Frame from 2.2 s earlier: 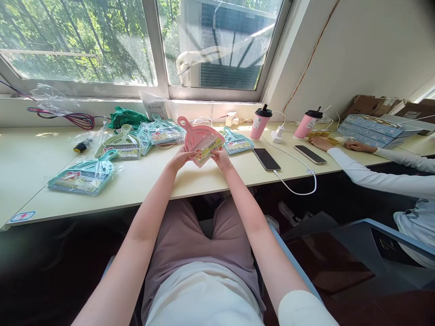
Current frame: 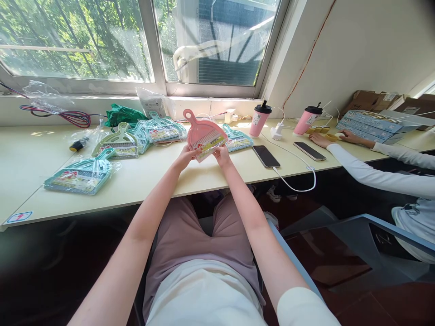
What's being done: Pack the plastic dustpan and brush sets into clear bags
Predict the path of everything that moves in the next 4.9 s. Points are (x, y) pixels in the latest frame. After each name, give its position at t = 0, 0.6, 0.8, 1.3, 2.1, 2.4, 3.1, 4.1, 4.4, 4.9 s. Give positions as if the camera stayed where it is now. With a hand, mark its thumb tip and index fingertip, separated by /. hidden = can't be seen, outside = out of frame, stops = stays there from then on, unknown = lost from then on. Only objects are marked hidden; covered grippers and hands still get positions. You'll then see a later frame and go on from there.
pink dustpan and brush set in clear bag: (205, 138) (206, 138) (206, 138) (201, 140) (211, 147) (216, 151) (217, 153) (220, 149) (221, 151) (216, 149)
left hand: (204, 151)/(202, 145) (204, 152)/(203, 146) (204, 152)/(203, 146) (199, 152)/(199, 146) (204, 160)/(204, 154) (209, 165)/(210, 159) (210, 166)/(210, 161) (212, 164)/(214, 158) (212, 166)/(214, 160) (210, 159)/(211, 155)
right hand: (212, 146)/(216, 140) (215, 143)/(217, 140) (214, 143)/(217, 140) (211, 146)/(212, 145) (234, 156)/(232, 157) (235, 150)/(232, 154) (236, 157)/(234, 160) (236, 148)/(239, 152) (236, 152)/(240, 156) (230, 152)/(230, 146)

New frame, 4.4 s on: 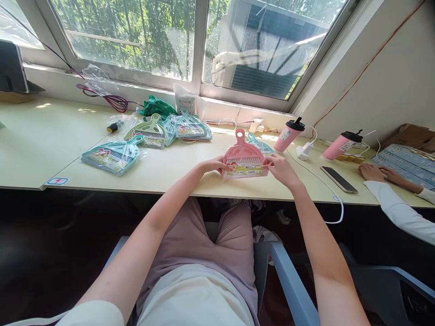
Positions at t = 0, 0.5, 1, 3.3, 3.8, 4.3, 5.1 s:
pink dustpan and brush set in clear bag: (244, 158) (239, 156) (243, 153) (266, 151) stops
mint green dustpan: (191, 127) (191, 127) (191, 127) hidden hidden (231, 143) (235, 146)
mint green hand brush: (191, 126) (191, 126) (191, 126) hidden hidden (231, 142) (235, 145)
colorful paper label: (192, 131) (192, 131) (192, 131) hidden hidden (229, 154) (229, 157)
clear plastic bag: (191, 127) (191, 127) (191, 127) hidden hidden (230, 145) (234, 148)
left hand: (233, 172)/(235, 166) (233, 164)/(233, 161) (237, 162)/(230, 145) unknown
right hand: (260, 163)/(263, 168) (253, 161)/(253, 155) (258, 158)/(260, 155) (246, 165)/(246, 172) (247, 164)/(245, 169) (224, 160)/(220, 155) (233, 157)/(229, 157)

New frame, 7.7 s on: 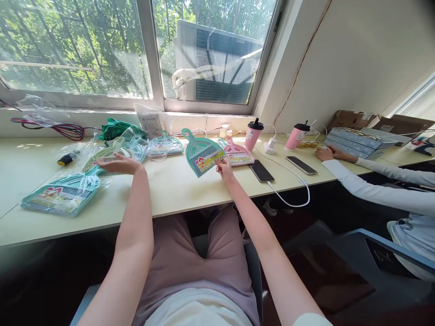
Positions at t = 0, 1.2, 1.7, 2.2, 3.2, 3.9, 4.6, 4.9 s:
mint green dustpan: (203, 154) (195, 170) (191, 177) (192, 175) (193, 177) (194, 178) (191, 166) (191, 163)
mint green hand brush: (203, 152) (195, 171) (190, 177) (204, 178) (230, 179) (229, 181) (194, 162) (193, 162)
colorful paper label: (209, 160) (224, 180) stops
clear plastic bag: (117, 150) (130, 161) stops
left hand: (121, 145)/(103, 146) (186, 154)/(187, 157) (195, 156)/(191, 166) (185, 157)/(182, 166) (181, 159)/(183, 161) (185, 165)/(183, 167) (191, 153)/(191, 159) (192, 153)/(189, 156)
right hand: (211, 157)/(216, 160) (227, 173)/(227, 163) (193, 165)/(195, 170) unknown

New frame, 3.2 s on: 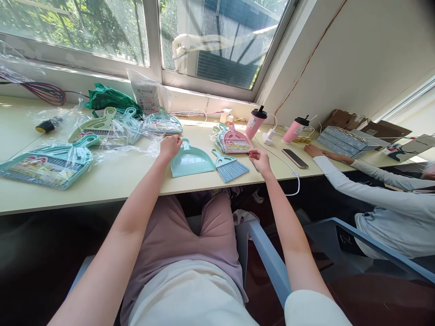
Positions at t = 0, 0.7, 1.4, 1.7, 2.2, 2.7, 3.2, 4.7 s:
mint green dustpan: (191, 160) (192, 161) (191, 148) (192, 145) (193, 149) (192, 148) (194, 143) (193, 137)
mint green hand brush: (228, 166) (227, 167) (196, 145) (194, 144) (194, 147) (192, 147) (194, 143) (193, 135)
colorful paper label: (225, 167) (225, 167) (225, 167) (225, 167) (225, 167) (225, 167) (229, 178) (197, 145)
left hand: (180, 141)/(181, 143) (184, 147)/(181, 149) (194, 134)/(192, 141) (194, 134)/(190, 137) (193, 136)/(186, 143) (192, 134)/(187, 141) (189, 145)/(188, 137) (189, 146)/(185, 131)
right hand: (247, 157)/(248, 153) (226, 158)/(228, 157) (204, 137)/(203, 136) (204, 138)/(204, 132) (201, 139)/(201, 140) (208, 149)/(206, 145) (233, 179)/(228, 162) (203, 142)/(210, 137)

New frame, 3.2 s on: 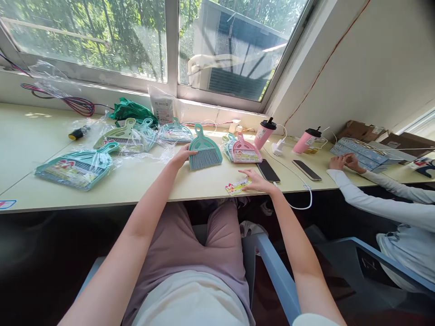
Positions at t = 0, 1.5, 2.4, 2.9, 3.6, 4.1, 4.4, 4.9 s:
mint green dustpan: (204, 151) (204, 146) (207, 142) (210, 141) (211, 143) (214, 146) (218, 167) (215, 161)
mint green hand brush: (204, 151) (203, 144) (206, 140) (210, 139) (211, 141) (213, 144) (216, 165) (214, 159)
colorful paper label: (237, 187) (207, 153) (211, 147) (215, 147) (215, 148) (219, 151) (224, 168) (220, 164)
clear plastic bag: (141, 145) (141, 145) (150, 144) (176, 154) (193, 163) (187, 150) (191, 152) (202, 146)
left hand: (200, 153)/(199, 146) (200, 154)/(196, 140) (191, 141)/(187, 133) (194, 160)/(195, 157) (190, 160)/(190, 163) (182, 156)/(189, 152) (186, 150)/(188, 150) (194, 146)/(194, 149)
right hand: (241, 188)/(237, 171) (213, 151)/(219, 146) (212, 148)/(215, 147) (214, 148)/(218, 148) (215, 150)/(220, 149) (219, 154)/(223, 151) (224, 168)/(228, 166) (219, 164)/(223, 163)

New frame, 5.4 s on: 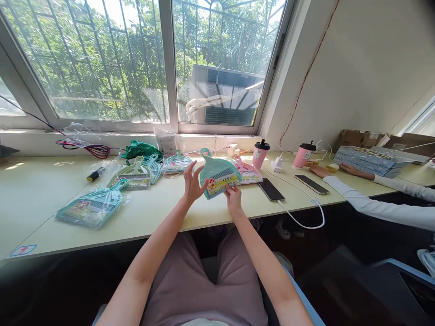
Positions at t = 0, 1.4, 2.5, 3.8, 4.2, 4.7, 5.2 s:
mint green dustpan: (219, 176) (220, 170) (230, 172) (231, 171) (234, 167) (233, 166) (226, 164)
mint green hand brush: (218, 174) (220, 168) (230, 170) (231, 169) (234, 166) (232, 164) (225, 163)
colorful paper label: (222, 183) (222, 180) (232, 179) (226, 180) (234, 176) (233, 173) (228, 172)
clear plastic bag: (213, 169) (219, 169) (230, 170) (233, 172) (234, 168) (233, 166) (226, 165)
left hand: (207, 175)/(202, 166) (214, 182)/(207, 168) (226, 173)/(227, 172) (247, 177)/(251, 181) (226, 163)/(219, 160) (223, 167)/(222, 170) (216, 164)/(217, 167)
right hand: (225, 183)/(228, 181) (227, 177)/(228, 178) (233, 178)/(233, 178) unknown

